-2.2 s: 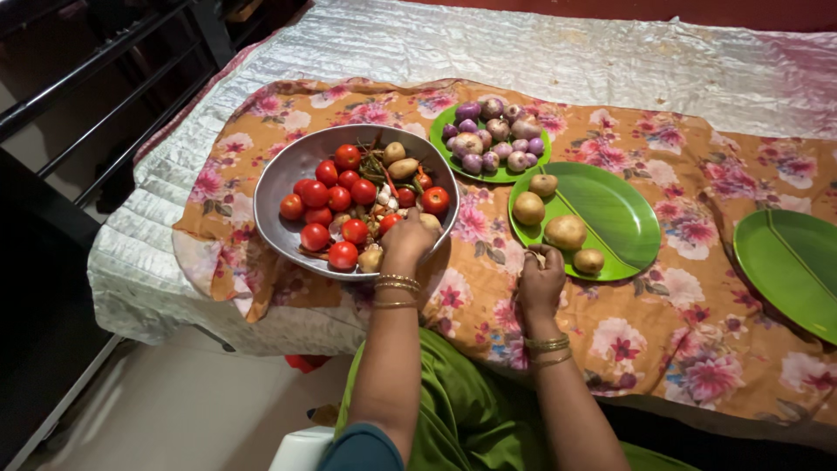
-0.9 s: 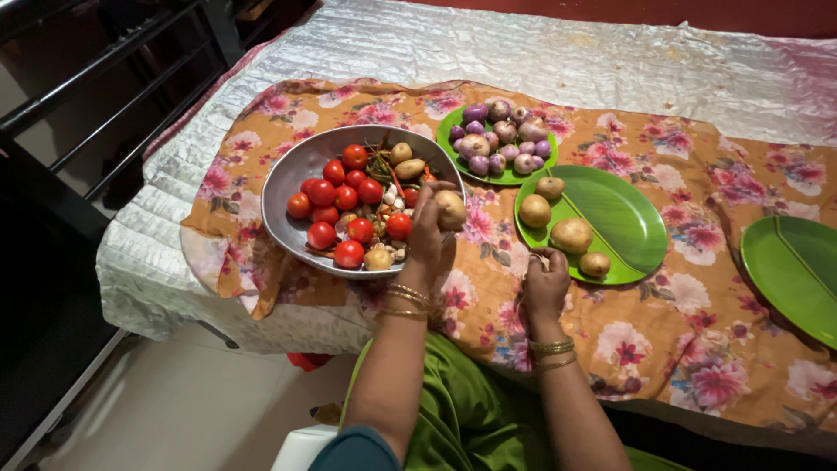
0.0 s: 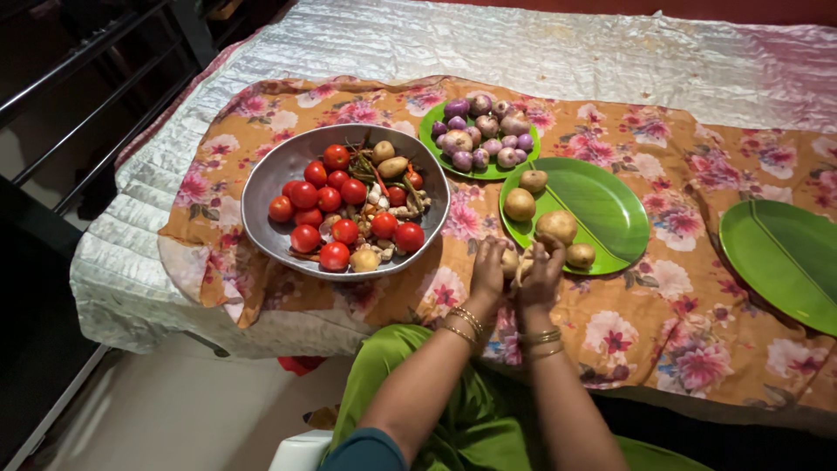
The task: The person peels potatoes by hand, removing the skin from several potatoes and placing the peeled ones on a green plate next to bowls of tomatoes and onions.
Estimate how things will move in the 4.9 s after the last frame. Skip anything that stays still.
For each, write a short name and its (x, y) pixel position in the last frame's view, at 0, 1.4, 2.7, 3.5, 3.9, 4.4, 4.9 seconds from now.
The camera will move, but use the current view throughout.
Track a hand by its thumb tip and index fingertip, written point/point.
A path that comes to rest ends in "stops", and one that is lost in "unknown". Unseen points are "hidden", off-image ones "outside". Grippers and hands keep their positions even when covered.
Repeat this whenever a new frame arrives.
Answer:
light brown potato: (509, 262) hidden (487, 240) (481, 241) (506, 249) stops
small crumpled beige cloth: (526, 267) hidden hidden (498, 261) (529, 257) (525, 261) (521, 266)
green leaf-pattern plate: (574, 216) (574, 216) (586, 228) (600, 229) stops
left hand: (501, 243)/(506, 245) (511, 249)/(508, 246) (475, 240)/(481, 235) (461, 234)/(485, 235) (498, 239)/(493, 236) (504, 248)/(505, 246) (497, 247)/(498, 233)
right hand: (541, 243)/(543, 235) (524, 243)/(520, 254) (512, 247)/(517, 248) (504, 234)/(506, 231) (569, 238)/(554, 234) (518, 245)/(512, 237) (529, 241)/(530, 231)

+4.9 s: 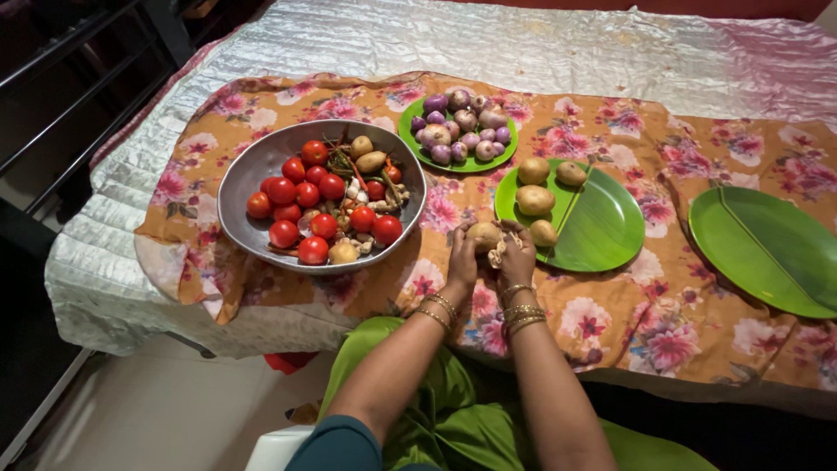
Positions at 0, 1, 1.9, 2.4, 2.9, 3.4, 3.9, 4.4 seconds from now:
light brown potato: (484, 237) (478, 236) (491, 245) (494, 245) (473, 233) (465, 235) (482, 239) (496, 249)
left hand: (474, 237)/(474, 224) (473, 236)/(472, 223) (486, 231)/(482, 236) (473, 225)/(469, 226) (458, 226)/(468, 229) (440, 228)/(459, 229) (469, 226)/(473, 231) (489, 230)/(485, 239)
right hand: (504, 231)/(505, 221) (494, 234)/(498, 219) (507, 231)/(498, 236) (520, 227)/(516, 230) (490, 229)/(488, 227) (472, 246)/(481, 241) (499, 237)/(498, 233) (512, 235)/(502, 240)

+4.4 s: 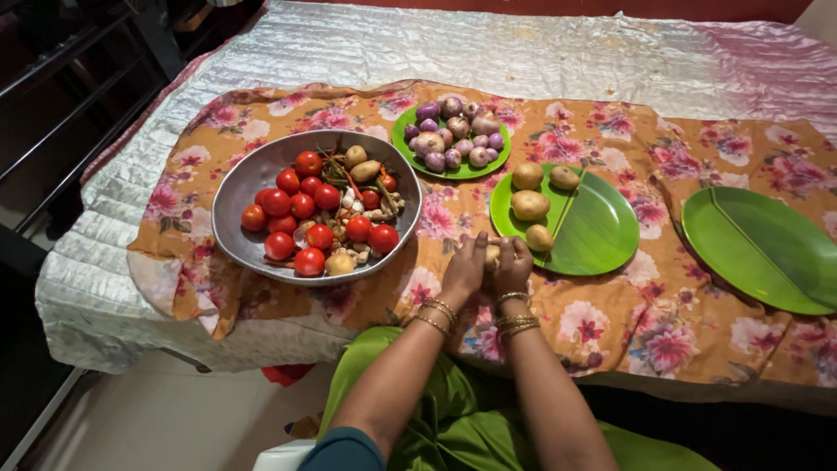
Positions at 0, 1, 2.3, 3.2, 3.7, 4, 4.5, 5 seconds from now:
light brown potato: (490, 254) (482, 249) (475, 256) (499, 263) (500, 266) (501, 268) hidden hidden
left hand: (483, 235)/(479, 244) (468, 234)/(467, 242) (447, 229)/(452, 233) (517, 264)/(497, 235) (528, 291)/(517, 263) (519, 265)/(502, 249) (482, 235)/(473, 233) (505, 257)/(494, 238)
right hand: (506, 239)/(496, 244) (479, 242)/(478, 237) (491, 236)/(486, 239) (522, 236)/(511, 248) (526, 236)/(513, 253) (528, 233)/(507, 245) (507, 234)/(480, 236) (514, 237)/(502, 245)

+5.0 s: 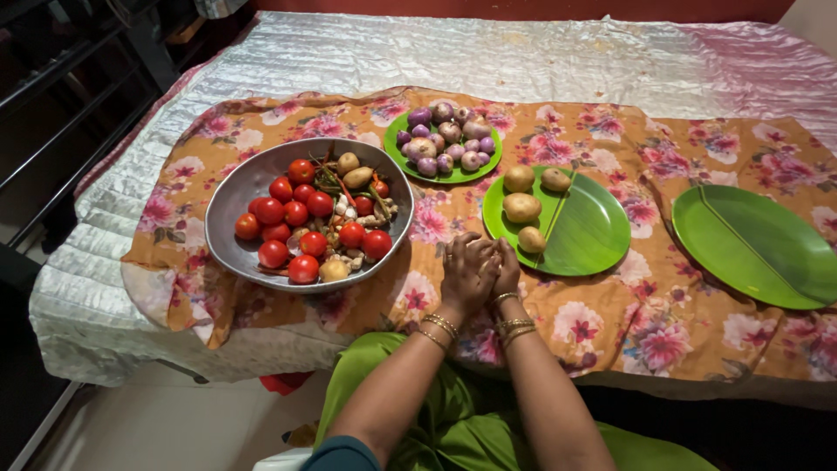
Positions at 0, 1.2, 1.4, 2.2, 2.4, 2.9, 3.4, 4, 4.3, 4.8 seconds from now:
light brown potato: hidden (462, 261) (461, 263) (466, 252) (467, 251) (467, 250) (474, 247) (476, 247) (472, 247) (463, 244)
left hand: (498, 260)/(486, 241) (432, 226)/(443, 234) (437, 230)/(448, 241) (449, 231)/(453, 231) (448, 231)/(449, 234) (447, 235)/(447, 241) (482, 246)/(465, 245) (466, 242)/(465, 244) (450, 239)/(452, 245) (476, 240)/(453, 247)
right hand: (507, 240)/(495, 248) (460, 258)/(450, 249) (465, 250)/(455, 253) (488, 239)/(471, 257) (490, 237)/(476, 244) (458, 252)/(463, 235) (504, 238)/(487, 237) (497, 235)/(482, 236) (490, 236)/(484, 237) (480, 238)/(477, 236)

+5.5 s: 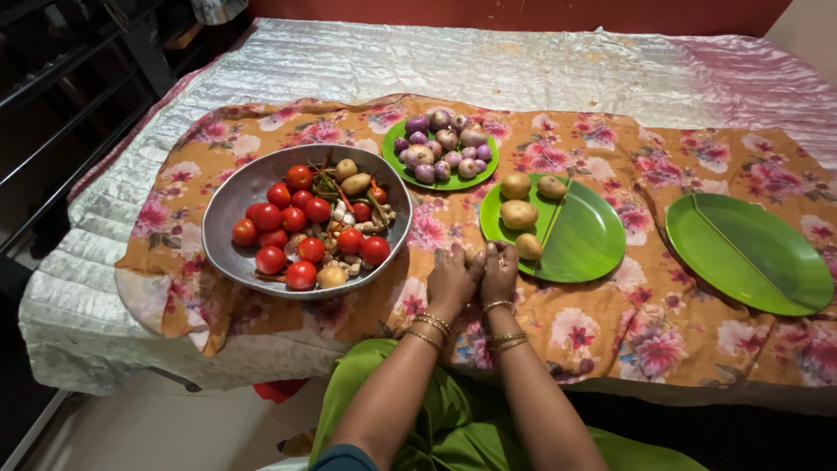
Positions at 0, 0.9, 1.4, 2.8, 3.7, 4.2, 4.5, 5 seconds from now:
light brown potato: (471, 260) (487, 274) (486, 275) (489, 280) hidden hidden (475, 278) (485, 271)
small crumpled beige cloth: hidden (500, 274) (497, 272) hidden (479, 278) (473, 279) (488, 271) (503, 268)
left hand: (485, 255)/(462, 256) (481, 263)/(473, 272) (480, 259)/(470, 267) (485, 263)/(483, 261) (474, 254)/(458, 237) (464, 257)/(450, 240) (487, 276)/(468, 255) (497, 277)/(470, 257)
right hand: (492, 245)/(492, 244) (511, 249)/(493, 259) (507, 250)/(498, 259) (498, 253)/(492, 263) (490, 254)/(464, 256) (477, 252)/(466, 261) (498, 251)/(484, 265) (522, 252)/(499, 259)

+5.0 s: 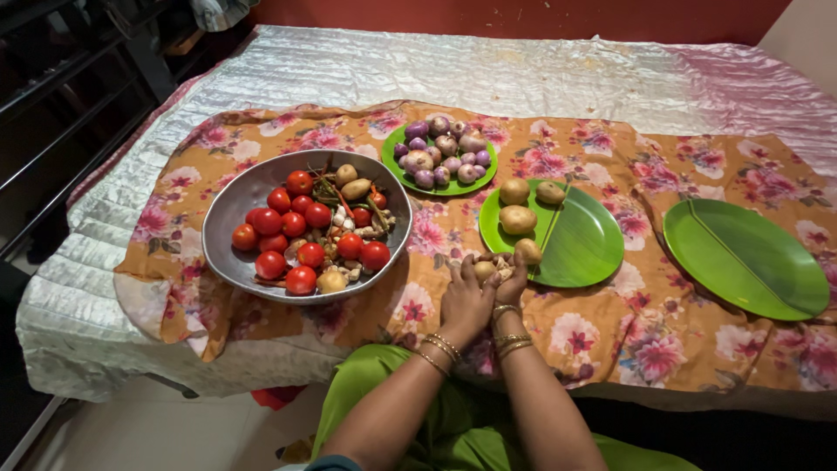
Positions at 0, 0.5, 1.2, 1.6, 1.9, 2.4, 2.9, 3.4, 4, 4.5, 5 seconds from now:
small crumpled beige cloth: (504, 268) (490, 255) (481, 278) (493, 270) (492, 273) (495, 283) (487, 271) (494, 273) (493, 274) (477, 268) (469, 268)
left hand: (497, 277)/(470, 256) (466, 257)/(454, 258) (460, 258)/(483, 268) (489, 261)/(475, 265) (488, 257)/(474, 261) (471, 250)/(491, 277) (480, 253)/(467, 279) (493, 257)/(469, 260) (495, 259)/(470, 261) (468, 245)/(463, 247) (451, 247)/(452, 252)
right hand: (521, 252)/(499, 259) (480, 254)/(482, 245) (490, 246)/(479, 245) (500, 246)/(492, 248) (500, 246)/(492, 247) (499, 251)/(477, 242) (497, 243)/(482, 243) (506, 244)/(487, 245) (505, 249)/(487, 246) (484, 245)/(477, 243) (477, 248)/(465, 244)

